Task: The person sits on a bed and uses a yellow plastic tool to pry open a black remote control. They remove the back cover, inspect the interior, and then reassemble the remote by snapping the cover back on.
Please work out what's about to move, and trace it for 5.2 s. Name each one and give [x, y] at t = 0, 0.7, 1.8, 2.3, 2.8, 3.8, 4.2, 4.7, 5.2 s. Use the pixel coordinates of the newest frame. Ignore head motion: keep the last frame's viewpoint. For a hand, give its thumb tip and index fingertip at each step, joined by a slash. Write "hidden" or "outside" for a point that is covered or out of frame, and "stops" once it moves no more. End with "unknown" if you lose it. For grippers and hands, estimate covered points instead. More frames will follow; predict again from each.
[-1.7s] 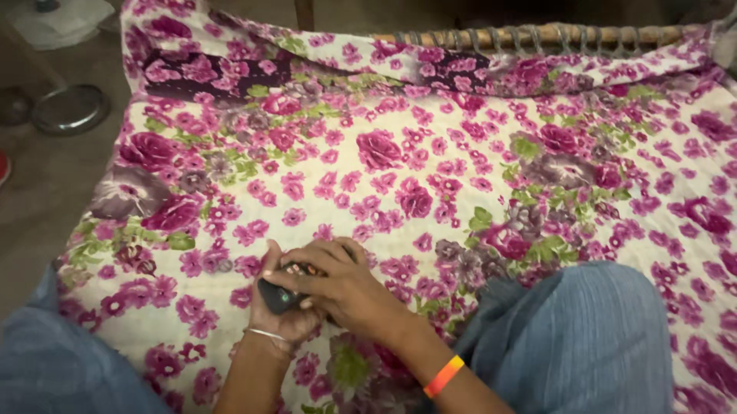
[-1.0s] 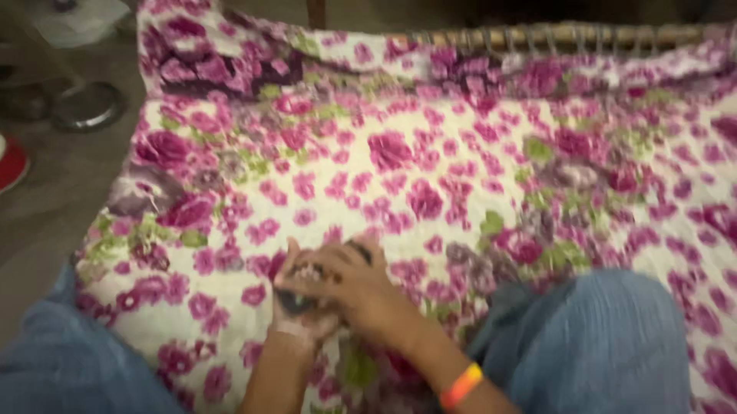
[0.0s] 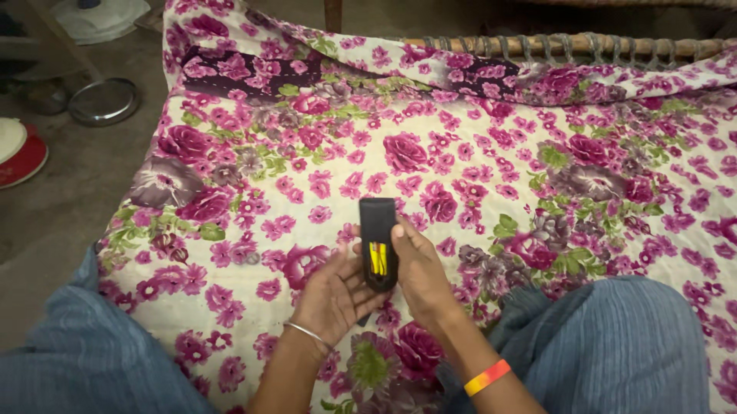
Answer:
black remote control: [378, 243] [369, 250] [366, 252] [368, 263] [371, 274] [368, 264] [365, 261] [363, 261] [357, 257]
yellow battery: [374, 259] [370, 260] [364, 262] [364, 273] [367, 281] [368, 273] [368, 270] [363, 255] [356, 250]
yellow battery: [382, 259] [377, 262] [371, 261] [371, 272] [371, 279] [371, 269] [371, 265] [369, 255] [363, 251]
left hand: [343, 245]/[376, 257] [376, 275]/[378, 258] [362, 280]/[369, 258] [359, 285]/[340, 223] [370, 296]/[359, 238] [379, 290]/[366, 252] [374, 286]/[354, 246] [372, 281]/[360, 274] [367, 277]/[351, 254]
right hand: [398, 225]/[371, 219] [376, 252]/[377, 240] [379, 252]/[370, 243] [375, 263]/[371, 252] [381, 266]/[369, 256] [389, 289]/[370, 251] [396, 277]/[378, 243] [376, 258]/[380, 244] [378, 251]/[371, 234]

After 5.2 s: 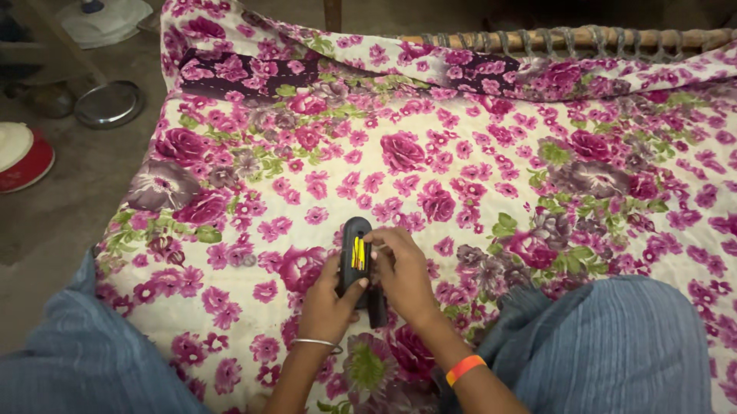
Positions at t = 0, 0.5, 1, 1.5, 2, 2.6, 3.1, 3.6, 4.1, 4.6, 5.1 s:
black remote control: [356, 260] [360, 261] [358, 264] [355, 259] [362, 263] [354, 246] [351, 248] [349, 250] [363, 247] [360, 238] [339, 276]
left hand: [366, 280]/[350, 256] [369, 283]/[352, 259] [365, 284]/[350, 260] [362, 279]/[347, 255] [357, 274]/[355, 255] [356, 255]/[347, 233] [356, 255]/[348, 235] [354, 256]/[346, 242] [374, 271]/[343, 227] [358, 265]/[358, 236] [294, 237]/[356, 247]
right hand: [376, 253]/[368, 237] [377, 240]/[374, 238] [377, 243]/[374, 242] [369, 262]/[362, 261] [379, 248]/[376, 224] [372, 252]/[376, 236] [366, 256]/[371, 242] [364, 254]/[365, 248] [381, 237]/[386, 236] [362, 251]/[354, 220] [355, 296]/[306, 278]

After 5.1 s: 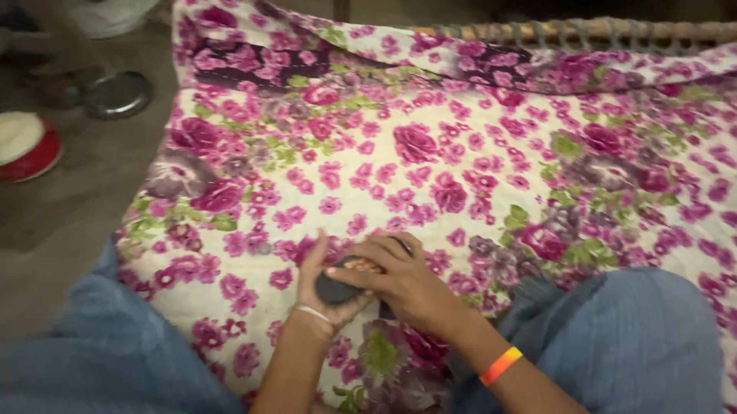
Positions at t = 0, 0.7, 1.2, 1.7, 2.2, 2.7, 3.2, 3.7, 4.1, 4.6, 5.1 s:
black remote control: [359, 270] [364, 272] [354, 277] [365, 252] [388, 236] [386, 259] [383, 260] [383, 256] [384, 257] [383, 255] [379, 246]
yellow battery: hidden hidden hidden [361, 279] [362, 281] [350, 275] [339, 269] [345, 259] [346, 258] [361, 256] [358, 254]
yellow battery: hidden hidden hidden [365, 286] [369, 287] [350, 273] [343, 276] [352, 268] [351, 264] [369, 288] [366, 287]
left hand: [313, 232]/[374, 243] [326, 232]/[380, 238] [323, 234]/[357, 244] [326, 240]/[373, 248] [361, 256]/[378, 255] [344, 250]/[345, 241] [331, 255]/[338, 243] [320, 245]/[339, 230] [323, 242]/[339, 227] [335, 243]/[344, 227] [349, 265]/[349, 246]
right hand: [374, 291]/[328, 271] [371, 293]/[334, 275] [369, 293]/[333, 268] [379, 267]/[362, 237] [391, 243]/[382, 227] [395, 253]/[388, 238] [394, 253]/[389, 240] [384, 263]/[395, 231] [381, 277]/[388, 234] [379, 275]/[397, 228] [372, 280]/[377, 266]

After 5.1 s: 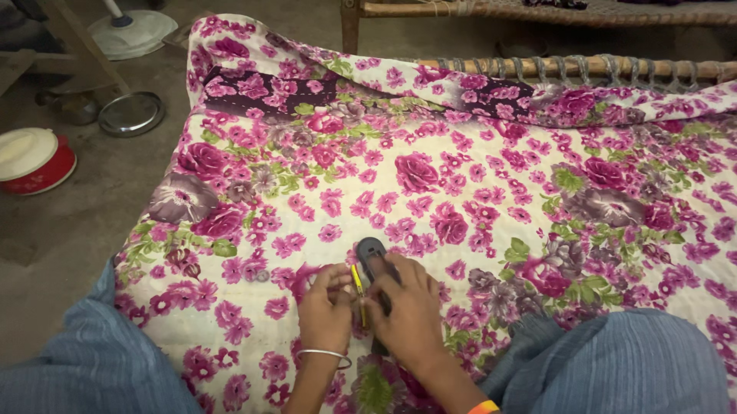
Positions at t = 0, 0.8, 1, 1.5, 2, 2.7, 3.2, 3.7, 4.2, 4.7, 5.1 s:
black remote control: [378, 271] [387, 280] [384, 280] [383, 286] [382, 284] [380, 286] [386, 283] [387, 287] [387, 289] [384, 293] [383, 295]
yellow battery: [363, 314] [395, 278] [395, 283] [400, 272] [390, 267] [381, 271] [396, 271] [391, 279] [388, 279] stops
left hand: [347, 288]/[347, 268] [364, 297]/[364, 289] [384, 299]/[374, 279] [389, 310]/[371, 291] [389, 305]/[374, 290] [389, 310]/[372, 295] [389, 313]/[374, 287] [390, 317]/[376, 289] [389, 317]/[375, 290] stops
right hand: [369, 306]/[375, 292] [403, 270]/[403, 268] [407, 273]/[406, 273] [414, 271]/[414, 266] [398, 276]/[402, 270] [387, 283]/[392, 279] [411, 262]/[409, 256] [402, 265]/[402, 262] [399, 271]/[398, 263] [395, 272]/[394, 268] [391, 276]/[385, 267]

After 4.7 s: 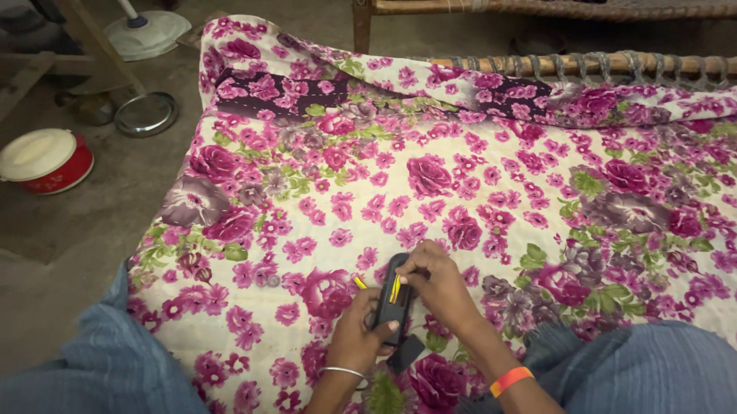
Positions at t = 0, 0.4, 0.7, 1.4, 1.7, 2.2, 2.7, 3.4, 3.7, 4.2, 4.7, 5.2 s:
black remote control: [394, 299] [393, 301] [393, 299] [392, 296] [390, 295] [396, 294] [397, 295] [394, 295] [394, 295] [393, 294] [383, 308] [384, 313]
left hand: [396, 327]/[386, 296] [395, 323]/[387, 300] [396, 319]/[389, 300] [396, 319]/[388, 299] [395, 318]/[386, 299] [396, 319]/[386, 293] [396, 321]/[386, 292] [394, 321]/[386, 293] [395, 321]/[386, 293] [391, 316]/[382, 293] [381, 308]/[372, 292] [382, 315]/[374, 302]
right hand: [404, 278]/[403, 274] [401, 282]/[395, 272] [404, 300]/[392, 270] [406, 302]/[397, 271] [403, 314]/[397, 272] [401, 290]/[421, 248] [398, 285]/[404, 264] [395, 284]/[401, 265] [392, 287]/[405, 258] [394, 288]/[403, 257] [380, 293]/[385, 268] [381, 296]/[390, 280]

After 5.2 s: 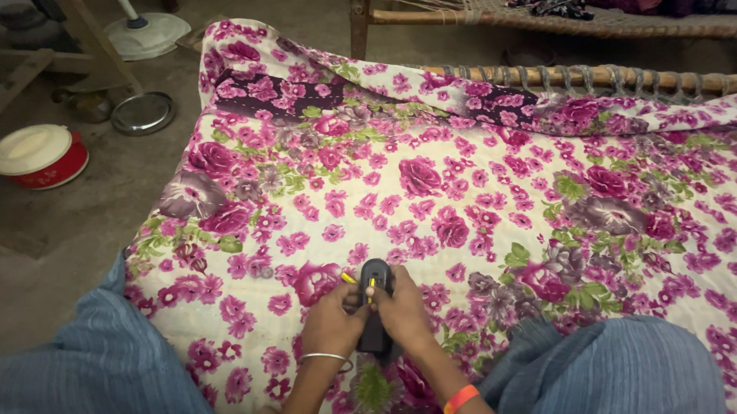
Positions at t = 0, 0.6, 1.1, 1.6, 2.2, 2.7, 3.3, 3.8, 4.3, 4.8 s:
black remote control: [373, 305] [372, 305] [367, 292] stops
yellow battery: [372, 285] [370, 286] [362, 273] [361, 280] [360, 276] [365, 280] stops
left hand: [370, 306]/[364, 293] [369, 300]/[362, 292] [358, 294]/[355, 285] [357, 306]/[355, 289] [358, 303]/[357, 288] stops

